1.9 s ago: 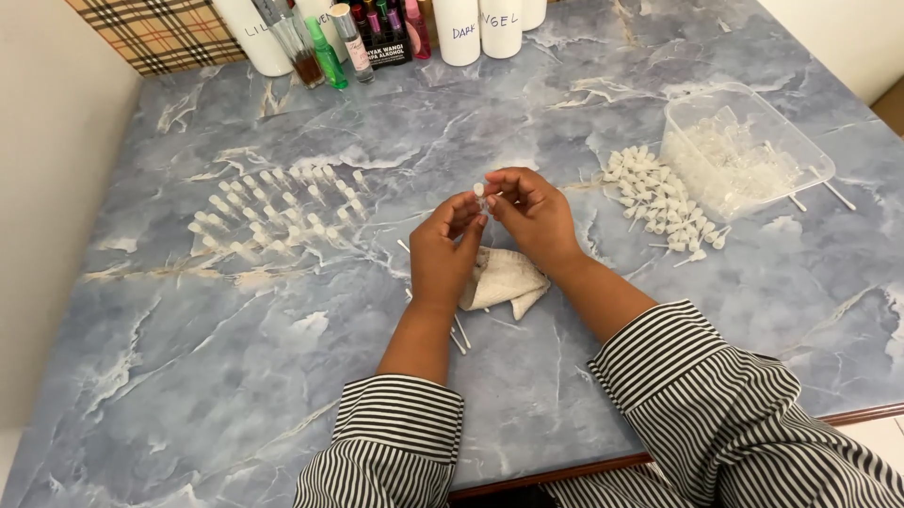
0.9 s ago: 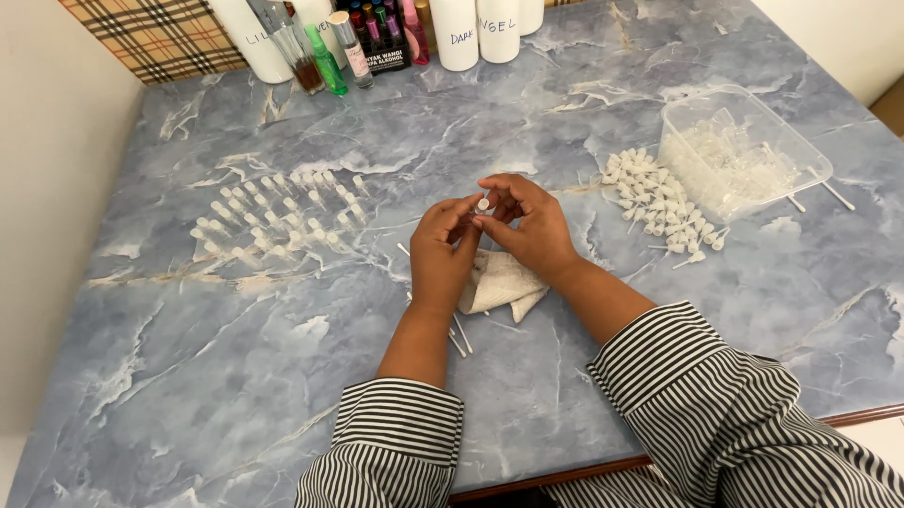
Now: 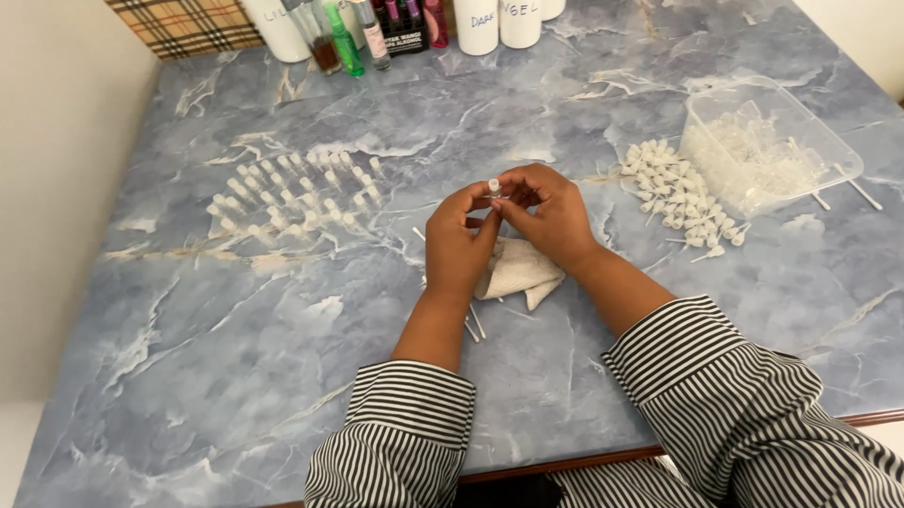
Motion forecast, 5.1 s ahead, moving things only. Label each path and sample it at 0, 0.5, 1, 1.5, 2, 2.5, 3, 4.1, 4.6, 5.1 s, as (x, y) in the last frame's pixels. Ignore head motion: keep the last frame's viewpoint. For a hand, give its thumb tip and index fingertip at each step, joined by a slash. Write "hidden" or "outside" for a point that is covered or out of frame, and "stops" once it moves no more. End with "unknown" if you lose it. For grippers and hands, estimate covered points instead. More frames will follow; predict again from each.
small clear vial with white cap: (494, 190) (405, 198) (332, 236) (337, 233) (336, 235) (347, 226) stops
left hand: (505, 201)/(497, 184) (408, 216)/(387, 189) (320, 255)/(312, 239) (318, 253)/(309, 231) (318, 255)/(311, 233) (317, 255)/(324, 250) (380, 242)/(387, 230) (492, 251)/(501, 224) stops
right hand: (492, 201)/(497, 177) (403, 216)/(400, 189) (337, 266)/(325, 234) (338, 260)/(323, 228) (339, 261)/(322, 227) (342, 265)/(329, 253) (429, 224)/(424, 216) (509, 233)/(505, 229) stops

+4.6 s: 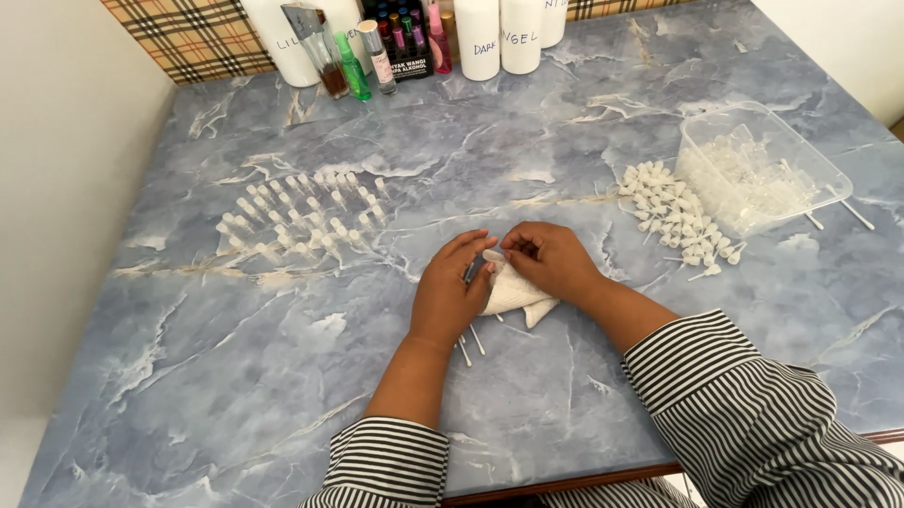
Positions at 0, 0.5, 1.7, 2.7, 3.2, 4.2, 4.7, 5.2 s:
small clear uncapped vial: hidden hidden hidden hidden hidden hidden (751, 118) (628, 189)
left hand: (490, 264)/(496, 238) (490, 267)/(499, 240) (490, 269)/(499, 244) (577, 208)/(586, 179) (727, 170)/(743, 149) (752, 146)/(756, 146) (753, 120)/(750, 109) (636, 194)/(638, 175)
right hand: (510, 253)/(504, 248) (509, 253)/(503, 249) (506, 253)/(501, 249) (687, 145)/(688, 137) (805, 142)/(810, 135) (757, 163)/(759, 142) (756, 125)/(754, 103) (644, 201)/(642, 163)

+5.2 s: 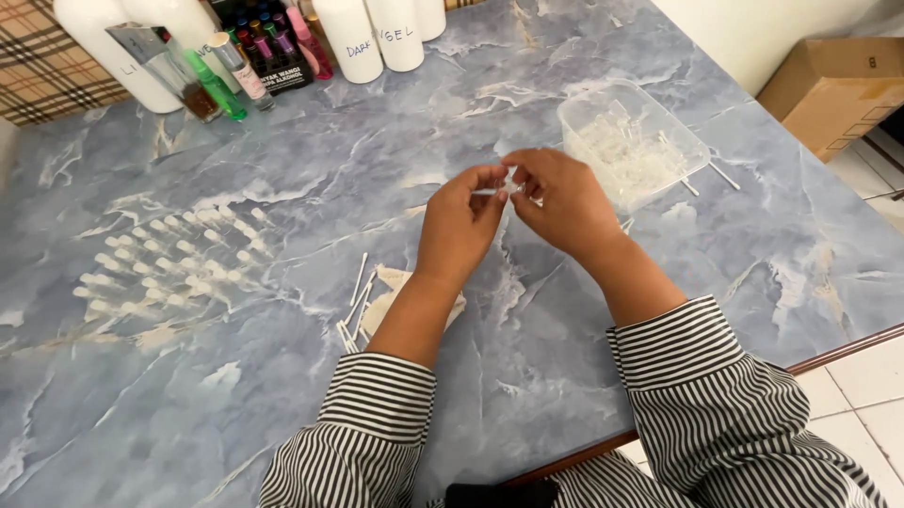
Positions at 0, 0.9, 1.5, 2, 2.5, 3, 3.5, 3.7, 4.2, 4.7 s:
small clear uncapped vial: (497, 188) (376, 257) (351, 262) (342, 258) (339, 256) (344, 258) (345, 261) stops
left hand: (502, 193)/(503, 173) (376, 266)/(374, 249) (355, 271)/(356, 251) (349, 271)/(346, 252) (341, 267)/(342, 247) (347, 269)/(347, 251) (350, 271)/(350, 254) (352, 272)/(351, 255) stops
right hand: (516, 196)/(507, 159) (396, 256)/(372, 226) (384, 266)/(372, 211) (384, 275)/(370, 256) (383, 281)/(363, 262) (381, 282)/(364, 265) (378, 285)/(372, 277) (378, 286)/(376, 279) stops

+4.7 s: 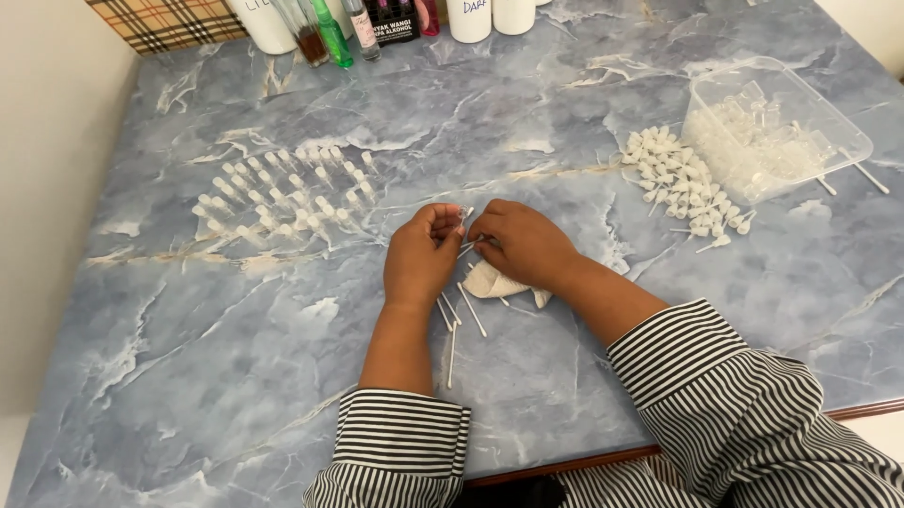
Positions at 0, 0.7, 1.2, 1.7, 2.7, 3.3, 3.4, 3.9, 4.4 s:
small clear uncapped vial: (455, 219) (453, 216) (446, 208) (465, 214) (481, 203) (474, 203) (473, 202) (479, 203) (482, 202)
left hand: (461, 231)/(459, 215) (458, 226)/(458, 209) (452, 220)/(452, 202) (470, 225)/(464, 202) (473, 216)/(477, 201) (471, 217)/(467, 196) (470, 216)/(462, 194) (475, 218)/(470, 202) (473, 215)/(480, 198)
right hand: (477, 248)/(478, 241) (479, 246)/(478, 240) (485, 233)/(488, 230) (478, 219)/(475, 203) (485, 206)/(483, 186) stops

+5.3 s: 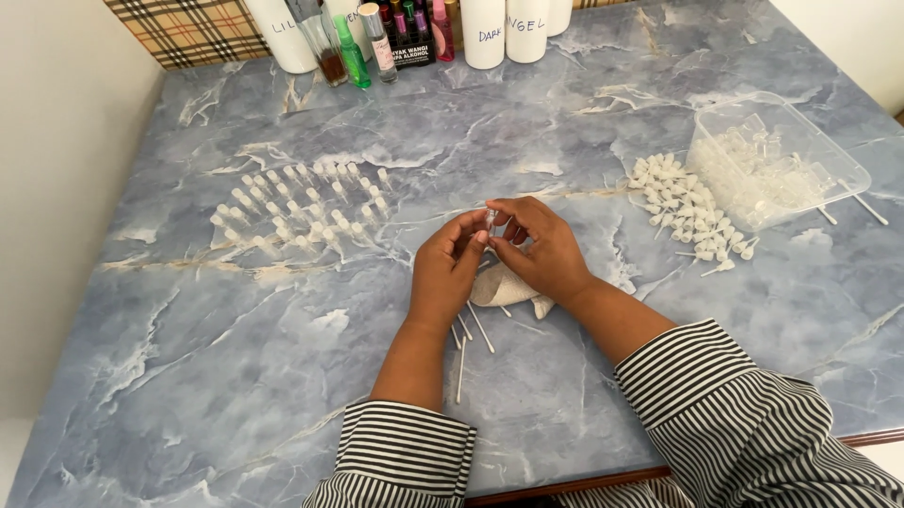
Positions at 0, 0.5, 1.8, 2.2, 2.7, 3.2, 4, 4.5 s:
cream cloth: (507, 286) (507, 286) (507, 286) (532, 276) (524, 233) (523, 231) (492, 250) (498, 252)
left hand: (483, 231)/(486, 210) (484, 232)/(489, 213) (483, 229)/(477, 208) (481, 230)/(475, 208) (490, 234)/(488, 211) (501, 238)/(500, 217) (493, 231)/(486, 213) (490, 229)/(483, 210)
right hand: (490, 240)/(488, 204) (489, 239)/(486, 206) (532, 255)/(531, 226) (532, 270)/(529, 257) (533, 199)/(530, 185) (531, 202)/(527, 194) (505, 226)/(506, 223) (503, 228)/(504, 228)

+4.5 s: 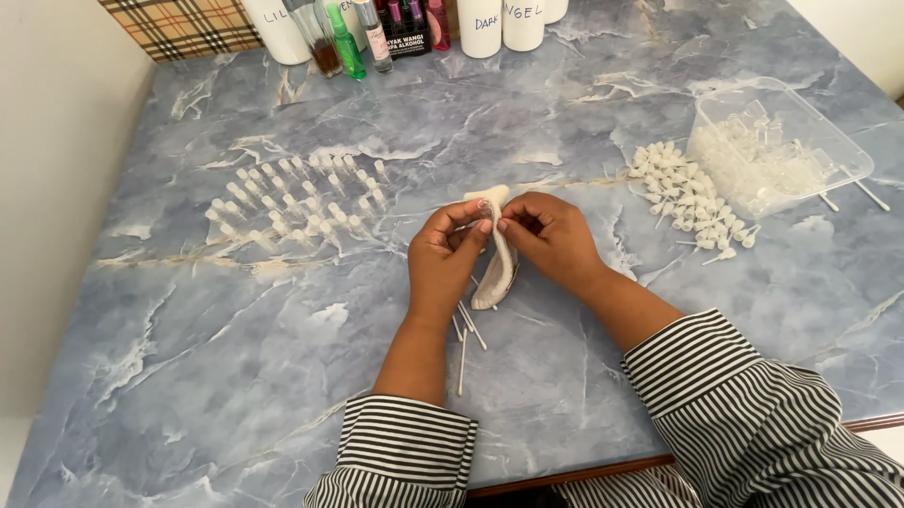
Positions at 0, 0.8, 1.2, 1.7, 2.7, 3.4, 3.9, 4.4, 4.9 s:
small clear uncapped vial: (483, 212) (487, 212) (492, 215) (481, 221) hidden (481, 219) (478, 217) (461, 208) (446, 207)
cream cloth: (497, 244) (496, 243) (502, 239) (497, 234) (503, 232) (506, 233) (511, 231) (532, 238) (497, 226)
left hand: (488, 222)/(481, 203) (492, 223)/(482, 201) (497, 226)/(493, 208) (490, 224)/(479, 204) (485, 224)/(488, 226) (483, 219)/(485, 214) (487, 220)/(480, 211) (461, 210)/(459, 197) (454, 210)/(448, 193)
right hand: (502, 221)/(503, 220) (499, 216)/(506, 217) (509, 207)/(514, 208) (498, 219)/(494, 203) (497, 224)/(494, 205) (501, 221)/(500, 200) (505, 205)/(502, 194) (535, 217)/(531, 192) (496, 270)/(501, 261)

